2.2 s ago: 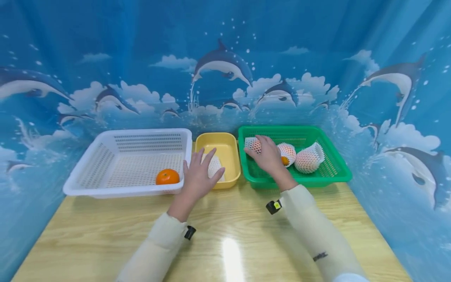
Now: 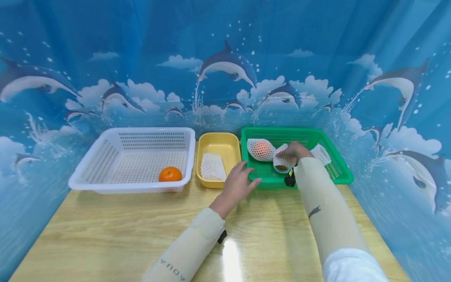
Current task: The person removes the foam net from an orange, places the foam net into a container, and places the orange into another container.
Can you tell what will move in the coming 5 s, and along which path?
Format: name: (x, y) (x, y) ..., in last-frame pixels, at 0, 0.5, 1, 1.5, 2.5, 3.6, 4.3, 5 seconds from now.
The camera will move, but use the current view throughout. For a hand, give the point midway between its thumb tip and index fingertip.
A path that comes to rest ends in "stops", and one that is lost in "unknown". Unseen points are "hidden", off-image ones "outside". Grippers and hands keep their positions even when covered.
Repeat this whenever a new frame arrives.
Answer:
orange: (285, 160) (286, 159) (287, 153) (276, 150) (256, 160) (233, 179) (222, 205) (221, 214)
white foam net: (283, 158) (284, 159) (286, 151) (274, 149) (256, 158) (233, 179) (222, 206) (221, 215)
right hand: (284, 150) (285, 148) (287, 141) (278, 142) (257, 153) (239, 171) (222, 203) (220, 211)

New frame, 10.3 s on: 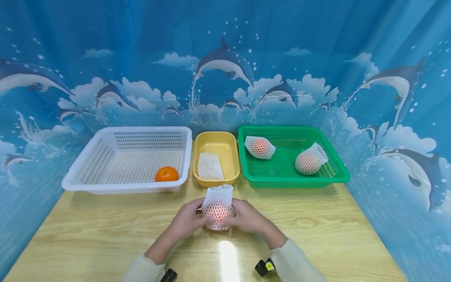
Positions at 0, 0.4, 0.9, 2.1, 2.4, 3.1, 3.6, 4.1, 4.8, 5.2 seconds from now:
white foam net: (218, 208) (219, 206) (218, 205) (220, 202) (219, 201) (217, 199) (221, 197) (220, 196) (216, 193) (215, 193)
right hand: (216, 214) (221, 215) (217, 212) (221, 215) (218, 210) (216, 211) (219, 210) (218, 206) (221, 203) (224, 201)

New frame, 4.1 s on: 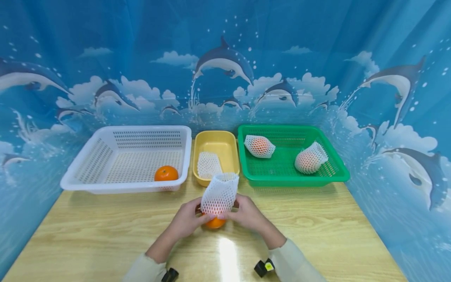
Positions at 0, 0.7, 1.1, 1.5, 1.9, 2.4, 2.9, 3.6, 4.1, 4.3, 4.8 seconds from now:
white foam net: (220, 195) (216, 192) (215, 192) (216, 191) (219, 180) (219, 158) (217, 151) (218, 154) (217, 158) stops
left hand: (212, 206) (212, 204) (214, 208) (218, 212) (219, 214) (220, 217) stops
right hand: (218, 205) (221, 202) (224, 201) (223, 199) (225, 191) (228, 171) (225, 156) (219, 159) (218, 164) (216, 167) (209, 169)

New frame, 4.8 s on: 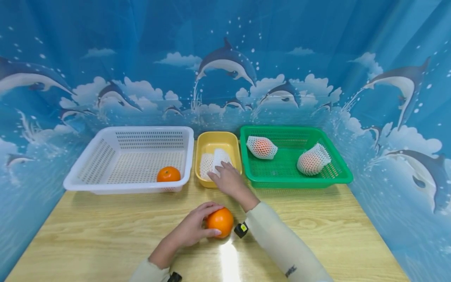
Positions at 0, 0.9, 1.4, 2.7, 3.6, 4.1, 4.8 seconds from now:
orange: (220, 222) (219, 222) (219, 222) (220, 223) (220, 223) (211, 224) (178, 186)
left hand: (222, 219) (221, 219) (221, 219) (221, 220) (222, 221) (214, 221) (177, 180)
right hand: (211, 170) (212, 174) (210, 171) (190, 162) (185, 167) stops

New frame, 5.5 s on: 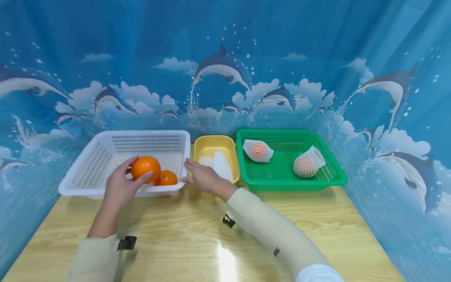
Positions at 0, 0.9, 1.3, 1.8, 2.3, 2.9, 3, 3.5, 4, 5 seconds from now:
orange: (146, 170) (143, 174) (144, 178) stops
left hand: (143, 163) (141, 169) (142, 174) (143, 173) (142, 170) (137, 161) (136, 159) (160, 155) (194, 158) (241, 168)

